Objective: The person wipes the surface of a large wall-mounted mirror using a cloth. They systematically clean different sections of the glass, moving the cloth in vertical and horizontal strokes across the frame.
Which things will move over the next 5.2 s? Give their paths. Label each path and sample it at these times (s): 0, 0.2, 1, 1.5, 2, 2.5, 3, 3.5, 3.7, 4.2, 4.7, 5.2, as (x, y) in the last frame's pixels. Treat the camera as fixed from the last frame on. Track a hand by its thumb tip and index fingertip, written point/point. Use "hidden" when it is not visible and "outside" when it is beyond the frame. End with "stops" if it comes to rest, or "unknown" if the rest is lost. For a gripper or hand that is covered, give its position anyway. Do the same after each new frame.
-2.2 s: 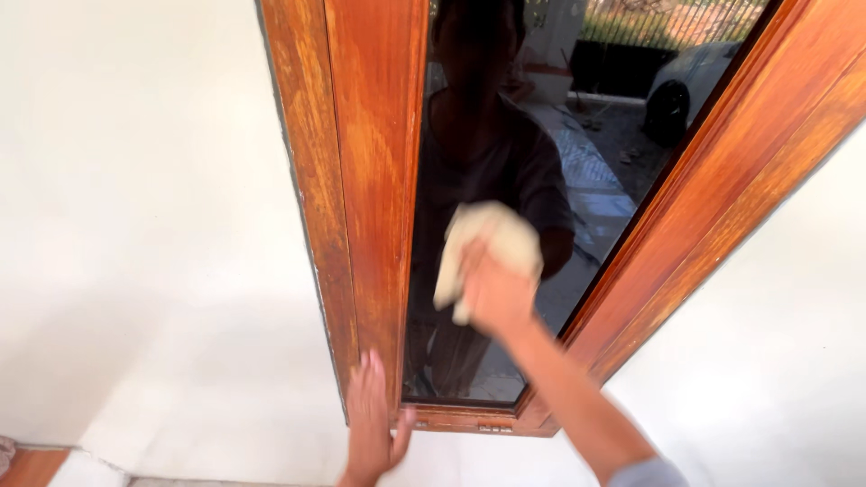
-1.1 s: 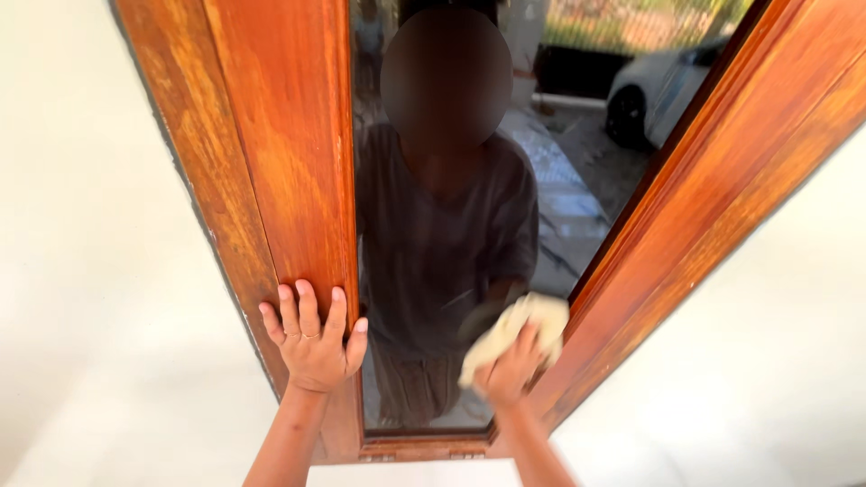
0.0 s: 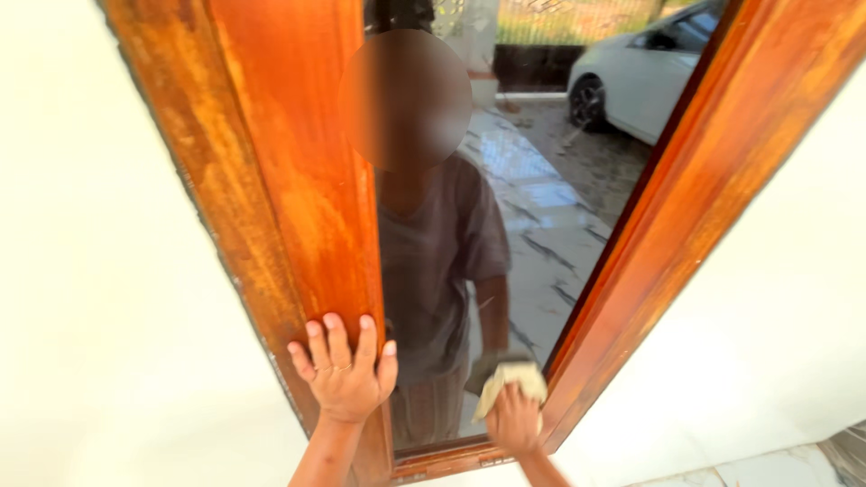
pale yellow cloth: (513, 386) (509, 288) (419, 419) (516, 92) (457, 387) (507, 224) (430, 332) (433, 362) (466, 184) (479, 323) (528, 336) (623, 148)
left hand: (388, 342)/(365, 314) (385, 341)/(365, 312) (383, 364)/(360, 311) (379, 338)/(361, 307) (379, 337)/(364, 307) (382, 341)/(365, 310) (380, 340)/(364, 308) (383, 340)/(367, 309) (382, 338)/(366, 308) stops
right hand: (491, 398)/(497, 381) (481, 310)/(486, 287) (405, 440)/(395, 420) (448, 152)/(460, 116) (435, 401)/(439, 377) (462, 252)/(481, 221) (398, 347)/(398, 325) (418, 382)/(411, 366) (416, 221)/(428, 182) (444, 336)/(453, 315) (502, 362)/(508, 343) (564, 185)/(578, 156)

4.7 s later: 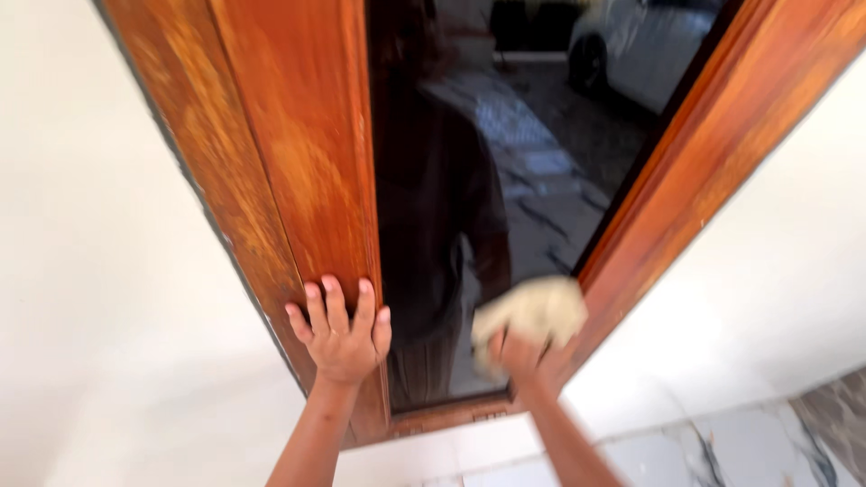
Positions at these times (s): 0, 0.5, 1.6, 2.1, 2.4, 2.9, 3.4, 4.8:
pale yellow cloth: (530, 315) (644, 117) (575, 106) (445, 402) (447, 322) (447, 162) (459, 400) (518, 360)
right hand: (503, 341)/(509, 322) (578, 157)/(594, 126) (492, 133)/(516, 98) (433, 416)/(428, 392) (419, 338)/(415, 316) (398, 201)/(400, 163) (446, 410)/(446, 383) (495, 369)/(501, 351)

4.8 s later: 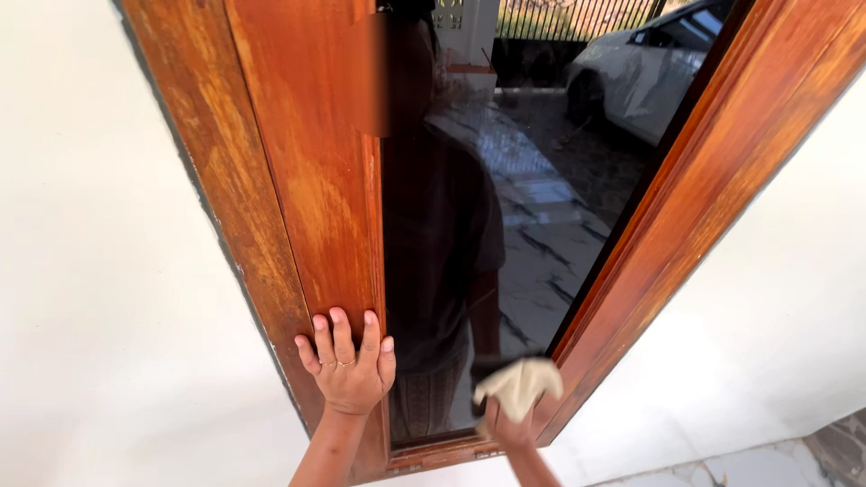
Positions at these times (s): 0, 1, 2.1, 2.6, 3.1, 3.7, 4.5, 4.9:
pale yellow cloth: (520, 386) (428, 447) (427, 363) (455, 337) (555, 205) (512, 369) (429, 426) (435, 338)
left hand: (387, 337)/(370, 307) (379, 344)/(370, 310) (388, 363)/(370, 313) (390, 348)/(371, 309) (384, 337)/(374, 307) (383, 337)/(371, 307) (383, 336)/(373, 306) (388, 349)/(373, 304)
right hand: (497, 395)/(502, 376) (422, 464)/(405, 442) (395, 380)/(397, 353) (425, 358)/(432, 324) (499, 237)/(516, 210) (485, 376)/(499, 347) (422, 444)/(412, 417) (420, 366)/(416, 331)

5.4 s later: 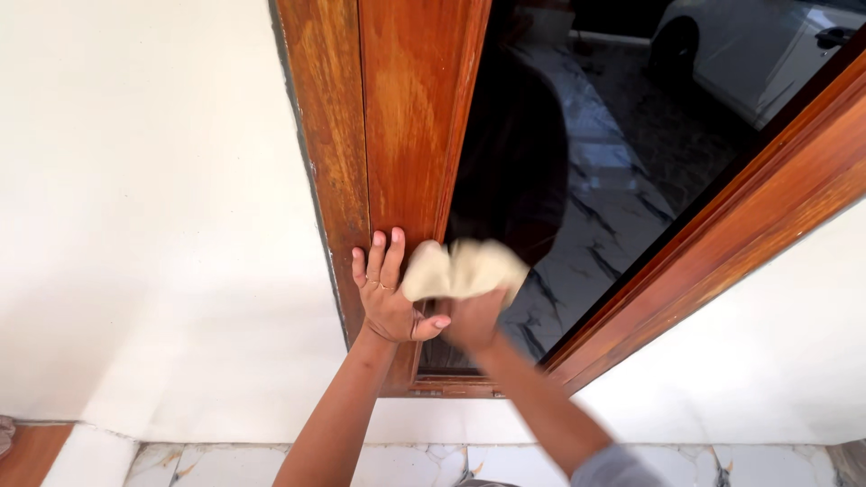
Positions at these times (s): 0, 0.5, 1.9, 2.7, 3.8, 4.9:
pale yellow cloth: (464, 271) (465, 354) (689, 106) (468, 314) (484, 350) (520, 409)
left hand: (446, 318)/(426, 244) (452, 308)/(430, 245) (450, 291)/(435, 245) (447, 307)/(433, 248) (453, 314)/(434, 246) (460, 307)/(443, 244)
right hand: (438, 287)/(446, 260) (467, 363)/(462, 347) (595, 154)/(640, 105) (449, 328)/(446, 307) (470, 370)/(476, 350) (525, 398)/(531, 383)

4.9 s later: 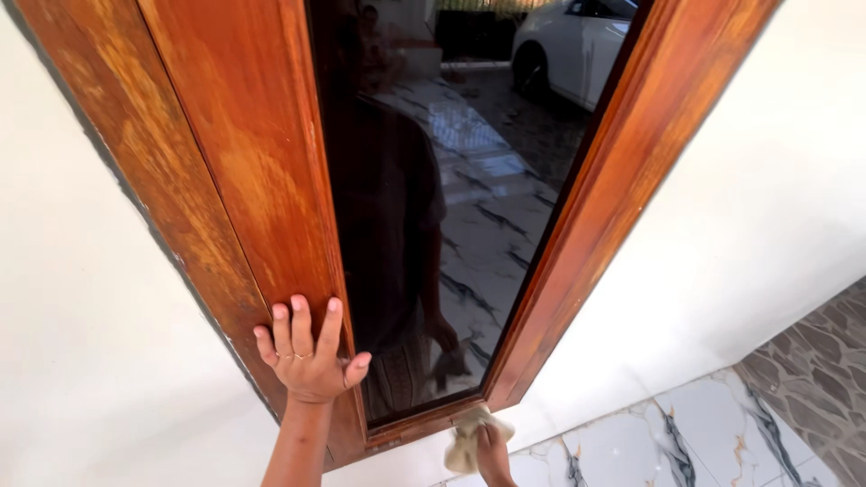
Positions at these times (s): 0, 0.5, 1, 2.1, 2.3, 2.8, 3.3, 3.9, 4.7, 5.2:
pale yellow cloth: (474, 436) (463, 419) (400, 454) (451, 386) (465, 188) (497, 325) (472, 377) (580, 152) (479, 347) (542, 94)
left hand: (367, 356)/(337, 298) (414, 449)/(407, 422) (383, 454)/(386, 437) (432, 390)/(454, 373) (441, 237)/(457, 205) (479, 354)/(497, 325) (453, 389)/(467, 366) (552, 208)/(571, 166) (447, 366)/(462, 343) outside
right hand: (475, 422)/(478, 405) (485, 432)/(462, 407) (450, 486)/(440, 459) (538, 395)/(539, 377) (546, 363)/(546, 345) (533, 381)/(532, 363) (547, 408)/(549, 391) (604, 279)/(640, 260) (589, 286)/(623, 264) (593, 291)/(628, 270)

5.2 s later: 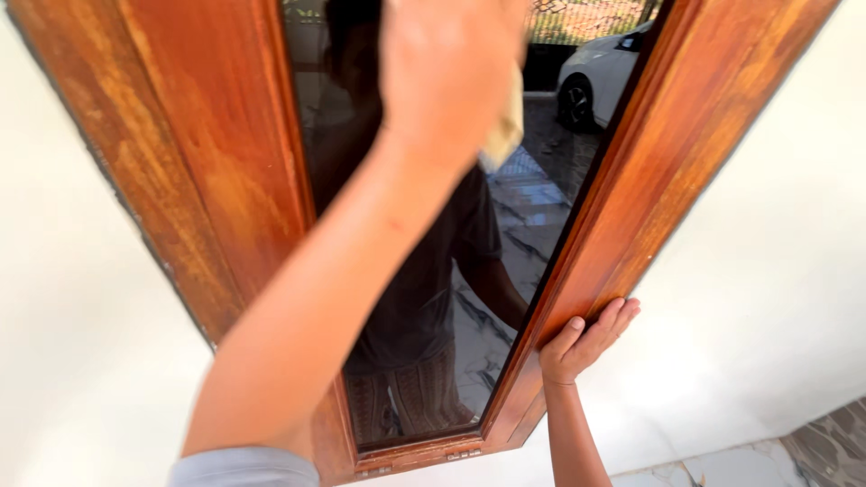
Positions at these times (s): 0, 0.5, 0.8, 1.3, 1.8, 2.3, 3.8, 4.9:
pale yellow cloth: (503, 115) (473, 388) (474, 350) (509, 126) (452, 412) (402, 181) (400, 235) (426, 382)
left hand: (498, 7)/outside (449, 416)/(464, 395) (440, 362)/(464, 336) (497, 105)/(500, 40) (425, 429)/(435, 414) (375, 121)/(373, 57) (312, 301)/(262, 265) (314, 303)/(262, 268)
right hand: (581, 319)/(620, 301) (583, 322)/(620, 302) (583, 323)/(620, 303) (584, 323)/(622, 305) (583, 326)/(620, 306) (584, 324)/(622, 305) (391, 263)/(377, 233) (411, 417)/(412, 372)

